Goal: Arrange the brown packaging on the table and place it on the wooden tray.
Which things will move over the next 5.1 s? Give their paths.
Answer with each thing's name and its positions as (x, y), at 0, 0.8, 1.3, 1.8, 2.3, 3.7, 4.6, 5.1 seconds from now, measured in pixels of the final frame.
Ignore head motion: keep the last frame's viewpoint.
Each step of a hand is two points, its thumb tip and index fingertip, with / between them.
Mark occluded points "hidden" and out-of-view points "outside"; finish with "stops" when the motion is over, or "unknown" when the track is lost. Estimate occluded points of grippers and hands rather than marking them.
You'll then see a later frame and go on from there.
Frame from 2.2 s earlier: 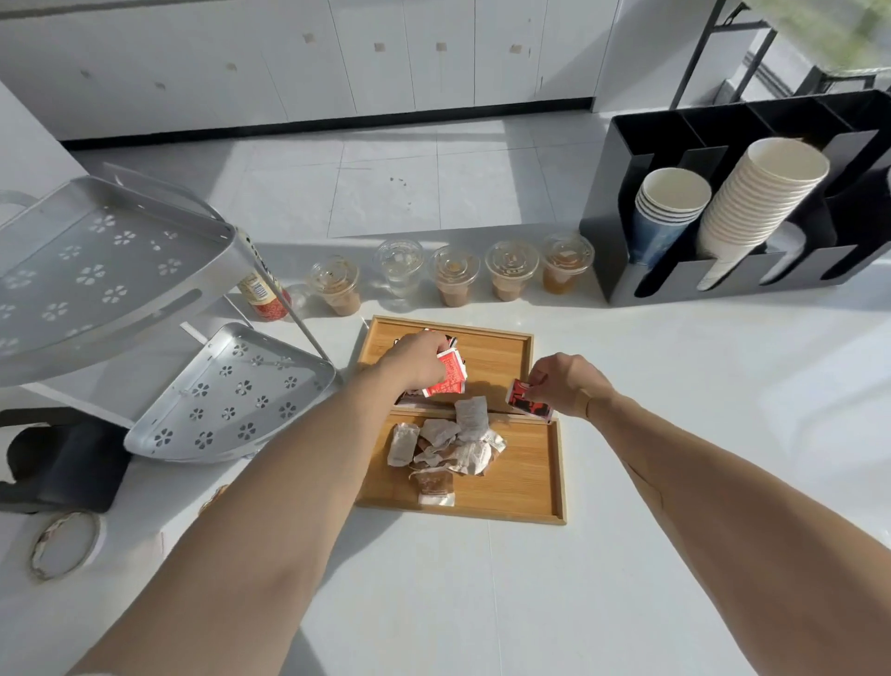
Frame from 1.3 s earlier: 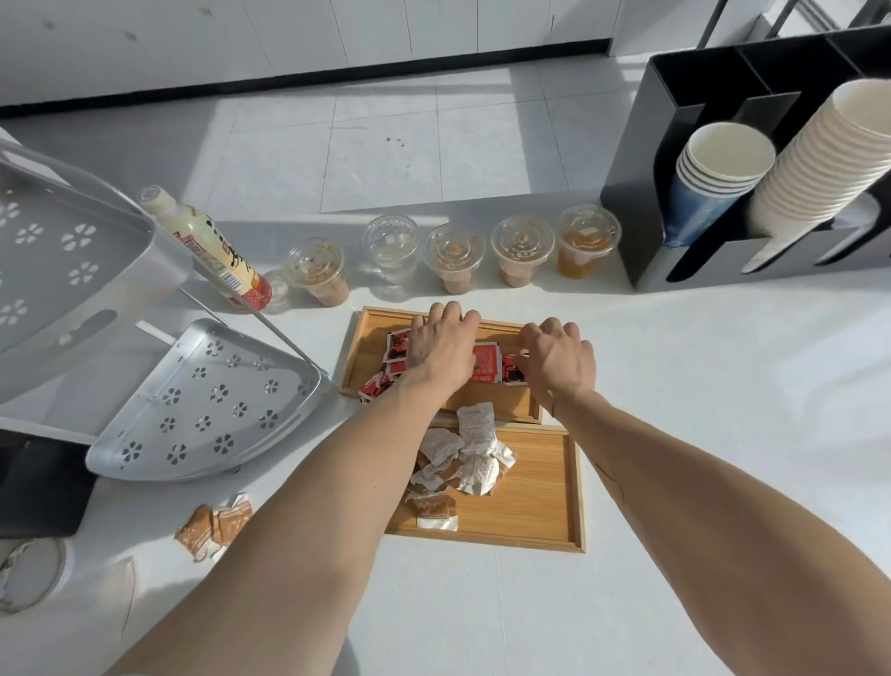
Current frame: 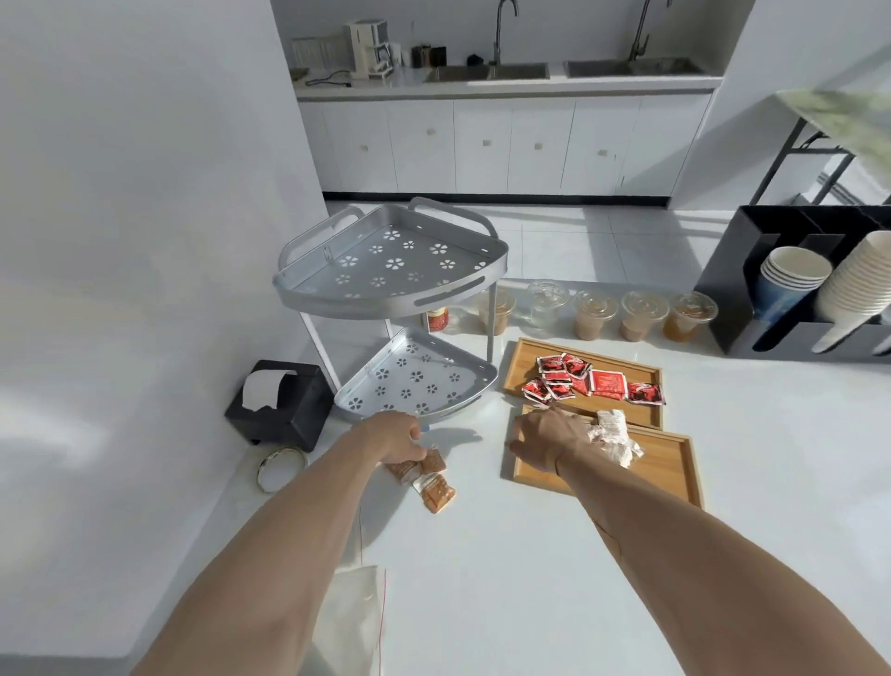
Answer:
brown snack packets: (414, 466) (417, 466) (417, 470) (460, 488) (475, 505) (633, 486) (626, 470) (631, 468)
brown snack packet: (437, 492) (428, 490) (439, 493) (487, 524) (493, 533) (702, 528) (658, 487) (660, 483)
left hand: (421, 451)/(415, 434) (393, 464)/(409, 448) (391, 471)/(394, 463) (442, 485)/(450, 478) (459, 496)/(472, 486) (634, 489)/(647, 473) (626, 459)/(641, 449) (636, 461)/(629, 407)
right hand: (505, 439)/(512, 433) (436, 479)/(457, 469) (451, 493)/(460, 478) (491, 511)/(489, 507) (497, 516)/(494, 515) (723, 521)/(703, 510) (680, 471)/(664, 465) (679, 473)/(676, 455)

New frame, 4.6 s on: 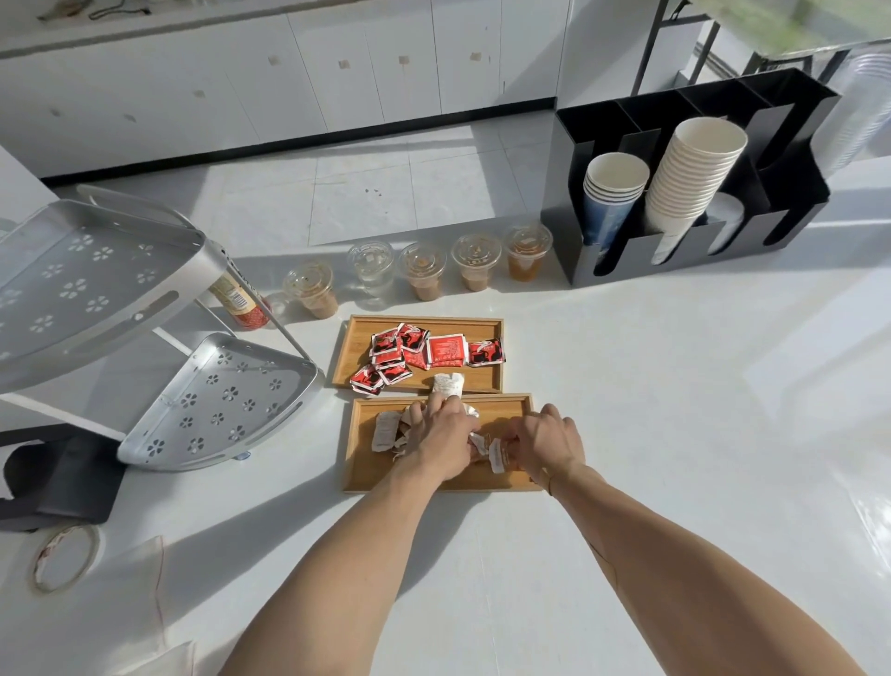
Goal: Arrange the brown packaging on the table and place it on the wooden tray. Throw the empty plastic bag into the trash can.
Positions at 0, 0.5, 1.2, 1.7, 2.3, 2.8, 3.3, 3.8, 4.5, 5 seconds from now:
clear zip plastic bag: (97, 602) (97, 602) (97, 602) (97, 602) (97, 602) (102, 634) outside outside outside outside
clear zip plastic bag: (156, 662) (156, 662) (156, 662) (156, 662) (156, 662) outside outside outside outside outside
left hand: (459, 439)/(478, 421) (467, 440)/(455, 381) (299, 559)/(294, 515) outside/(47, 645) outside (24, 638)/(40, 612) outside outside outside outside
right hand: (517, 437)/(506, 431) (509, 443)/(511, 420) (382, 517)/(395, 495) (204, 608)/(222, 570) outside/(171, 618) outside/(176, 662) outside/(157, 675) outside outside outside

